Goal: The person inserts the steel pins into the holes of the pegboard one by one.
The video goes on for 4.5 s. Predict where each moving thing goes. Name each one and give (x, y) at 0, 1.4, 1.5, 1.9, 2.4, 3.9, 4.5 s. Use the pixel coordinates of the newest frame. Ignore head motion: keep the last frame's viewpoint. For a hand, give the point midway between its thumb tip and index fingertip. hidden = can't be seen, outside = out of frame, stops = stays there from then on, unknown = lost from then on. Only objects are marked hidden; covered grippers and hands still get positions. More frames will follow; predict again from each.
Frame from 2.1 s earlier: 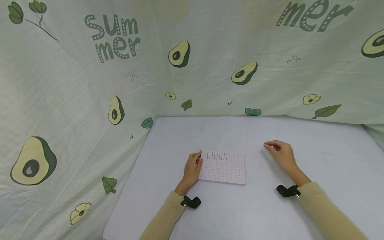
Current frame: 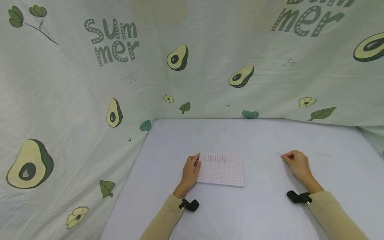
thin steel pin: (282, 156) (274, 146) (272, 146) (263, 147) (251, 149) (228, 158) (227, 158)
right hand: (288, 159) (279, 147) (277, 147) (267, 148) (255, 150) (232, 160) (230, 160)

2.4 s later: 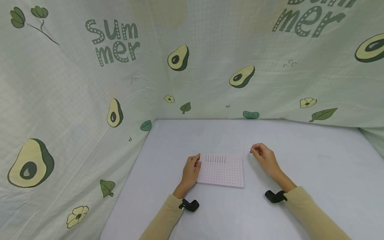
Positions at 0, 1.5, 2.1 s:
thin steel pin: (251, 150) (228, 158) (227, 159)
right hand: (255, 151) (232, 160) (230, 161)

